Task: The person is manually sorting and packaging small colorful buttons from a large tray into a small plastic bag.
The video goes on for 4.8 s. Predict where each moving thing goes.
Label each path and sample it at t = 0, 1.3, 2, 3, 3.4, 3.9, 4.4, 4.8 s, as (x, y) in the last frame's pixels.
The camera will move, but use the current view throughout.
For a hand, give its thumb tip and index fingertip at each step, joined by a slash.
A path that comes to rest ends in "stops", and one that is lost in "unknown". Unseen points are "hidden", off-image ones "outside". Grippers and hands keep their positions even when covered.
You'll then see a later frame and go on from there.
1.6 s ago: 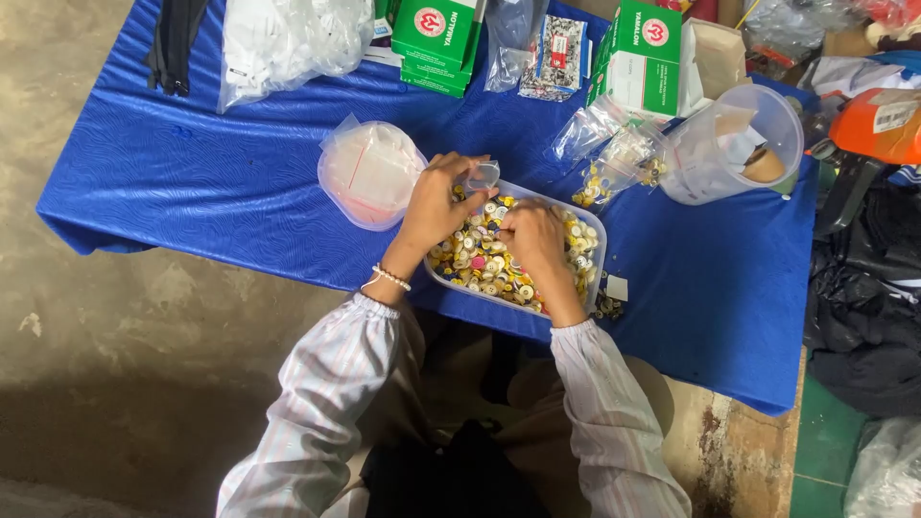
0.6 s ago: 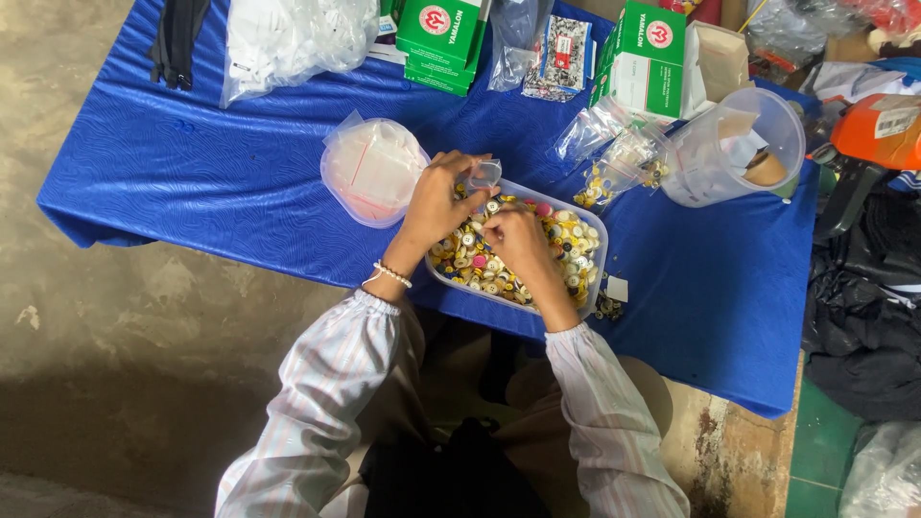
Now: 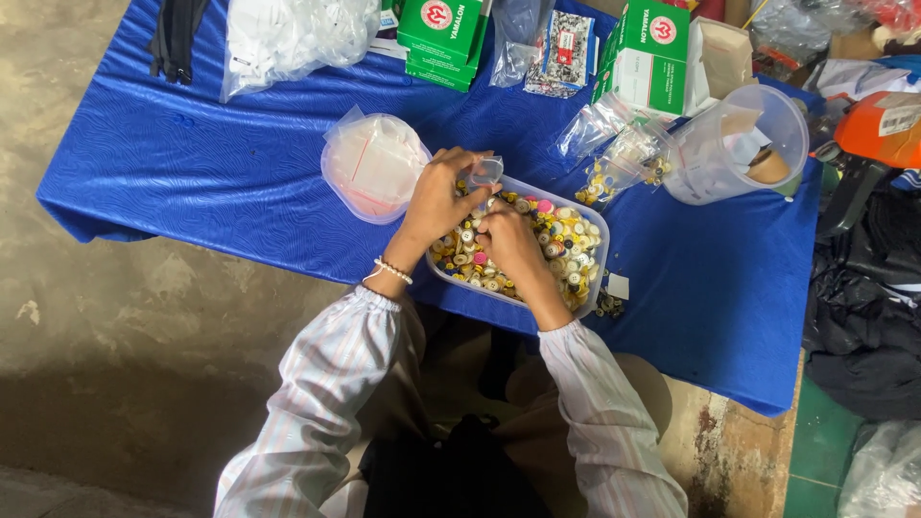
small clear plastic bag: (486, 171) (490, 192) (489, 192) (493, 197) (488, 188) (489, 188) (488, 189) (491, 202)
left hand: (493, 190)/(487, 167) (491, 209)/(491, 184) (489, 211)/(491, 181) (496, 215)/(496, 185) (490, 206)/(486, 182) (488, 206)/(486, 182) (488, 208)/(488, 179) (494, 220)/(494, 192)
right hand: (478, 237)/(476, 230) (541, 205)/(531, 204) (527, 206)/(525, 209) (527, 191)/(521, 188) (489, 244)/(485, 238) (494, 244)/(490, 231) (500, 234)/(504, 224) (499, 211)/(504, 186)

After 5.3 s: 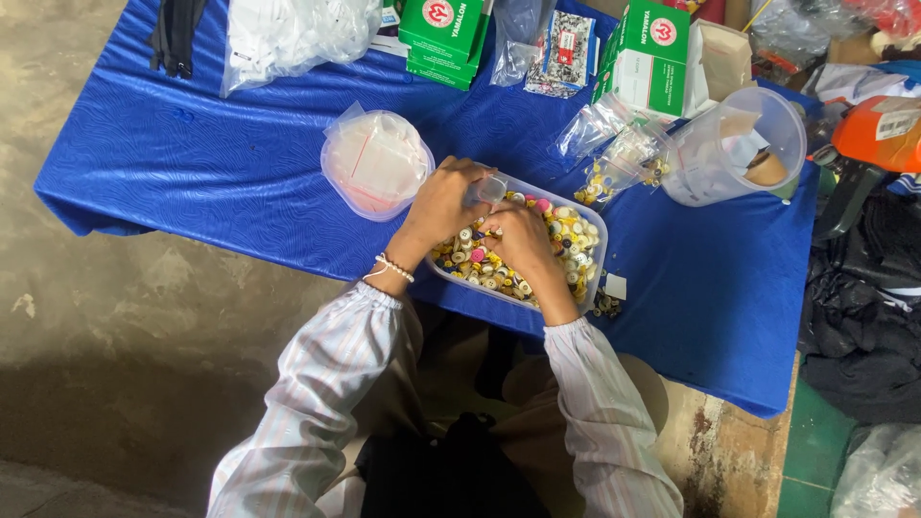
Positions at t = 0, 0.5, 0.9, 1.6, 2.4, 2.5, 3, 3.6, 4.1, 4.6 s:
small clear plastic bag: (489, 190) (488, 189) (490, 203) (485, 174) (484, 178) (484, 177) (484, 177) (485, 180) (502, 206) (496, 193)
left hand: (488, 208)/(491, 180) (487, 206)/(490, 179) (498, 220)/(501, 193) (489, 191)/(485, 166) (488, 195)/(484, 168) (489, 195)/(484, 167) (488, 197)/(484, 168) (487, 199)/(484, 173) (502, 226)/(505, 196) (494, 209)/(492, 182)
right hand: (484, 241)/(482, 232) (502, 224)/(501, 212) (499, 208)/(505, 187) (548, 212)/(538, 203) (540, 216)/(540, 208) (540, 218)/(540, 211) (549, 213)/(539, 200) (527, 227)/(524, 221) (513, 210)/(517, 191) (546, 219)/(537, 220)

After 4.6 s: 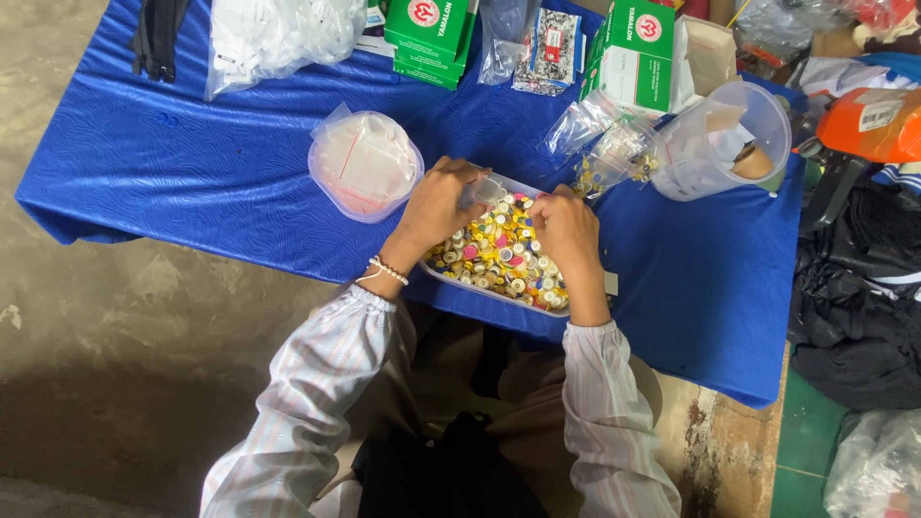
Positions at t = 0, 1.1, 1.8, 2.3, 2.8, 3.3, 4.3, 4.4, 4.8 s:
right hand: (537, 218)/(528, 219) (529, 226)/(524, 208) (513, 232)/(511, 228) (530, 213)/(524, 205) (501, 234)/(502, 227) (504, 230)/(508, 221) (521, 201)/(517, 190) (539, 230)/(532, 225) (526, 253)/(521, 247)

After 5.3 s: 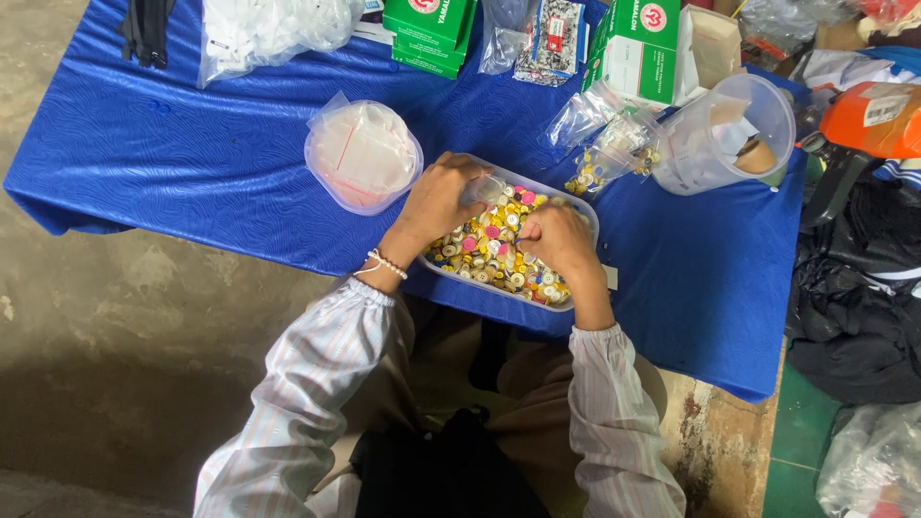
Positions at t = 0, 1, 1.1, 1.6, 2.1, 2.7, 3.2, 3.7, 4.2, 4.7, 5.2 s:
small clear plastic bag: (489, 189) (478, 177) (476, 168) (475, 165) (471, 163) (474, 167) (480, 179) (495, 211) stops
left hand: (484, 208)/(487, 178) (481, 197)/(480, 170) (480, 186)/(476, 160) (478, 184)/(478, 154) (478, 183)/(472, 153) (480, 186)/(474, 158) (486, 201)/(482, 172) (499, 226)/(505, 198) stops
right hand: (518, 248)/(520, 241) (470, 221)/(473, 216) (459, 234)/(454, 230) (443, 221)/(443, 214) (437, 213)/(439, 203) (455, 236)/(459, 229) (520, 217)/(523, 208) (525, 211)/(527, 206) (524, 209)/(517, 193) (519, 217)/(511, 194) (516, 211)/(507, 198)

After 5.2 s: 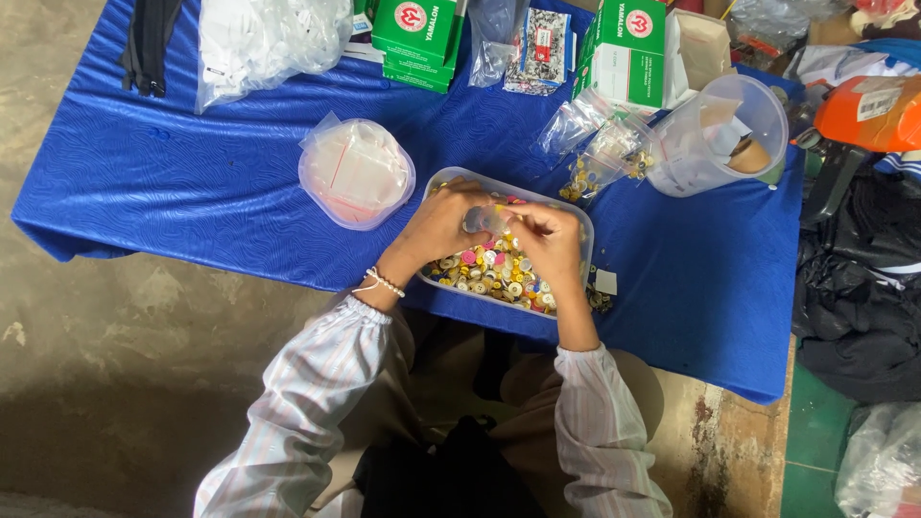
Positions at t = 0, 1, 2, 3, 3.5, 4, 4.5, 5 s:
small clear plastic bag: (484, 219) (476, 201) (480, 207) (467, 169) (466, 171) (466, 173) (476, 173) (476, 172)
left hand: (489, 235)/(492, 211) (482, 219)/(485, 188) (486, 225)/(489, 196) (477, 190)/(475, 154) (477, 187)/(476, 143) (479, 193)/(479, 154) (482, 195)/(486, 154) (483, 193)/(487, 151)
right hand: (508, 220)/(498, 207) (525, 230)/(521, 224) (529, 221)/(521, 209) (451, 248)/(449, 233) (455, 239)/(449, 226) (498, 249)/(498, 247) (482, 239)/(479, 235) (426, 248)/(431, 249)

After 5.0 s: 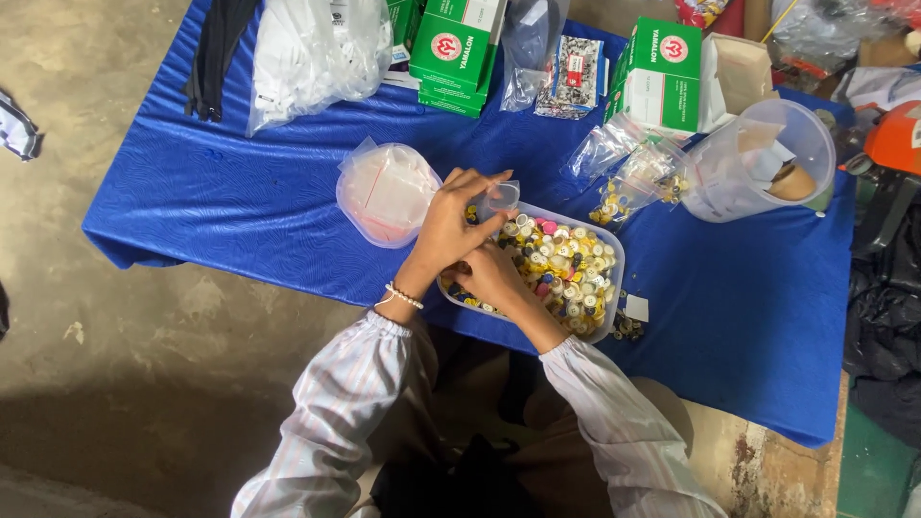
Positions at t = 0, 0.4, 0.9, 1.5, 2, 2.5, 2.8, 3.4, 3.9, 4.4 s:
small clear plastic bag: (501, 197) (498, 195) (497, 194) (487, 191) (486, 194) (496, 213) (497, 219) (491, 198) (489, 200) (491, 206)
left hand: (507, 218)/(512, 177) (507, 215)/(509, 176) (505, 213)/(507, 175) (501, 207)/(502, 165) (502, 209)/(502, 168) (505, 229)/(510, 192) (505, 237)/(507, 208) (498, 218)/(495, 196) (500, 219)/(496, 197) (503, 224)/(507, 208)
right hand: (451, 268)/(456, 269) (449, 261)/(453, 258) (473, 257)/(468, 252) (477, 222)/(480, 222) (471, 241)/(480, 229) (551, 218)/(546, 211) (515, 217)/(516, 204) (488, 242)/(489, 236) (466, 235)/(475, 230) (492, 254)/(495, 251)

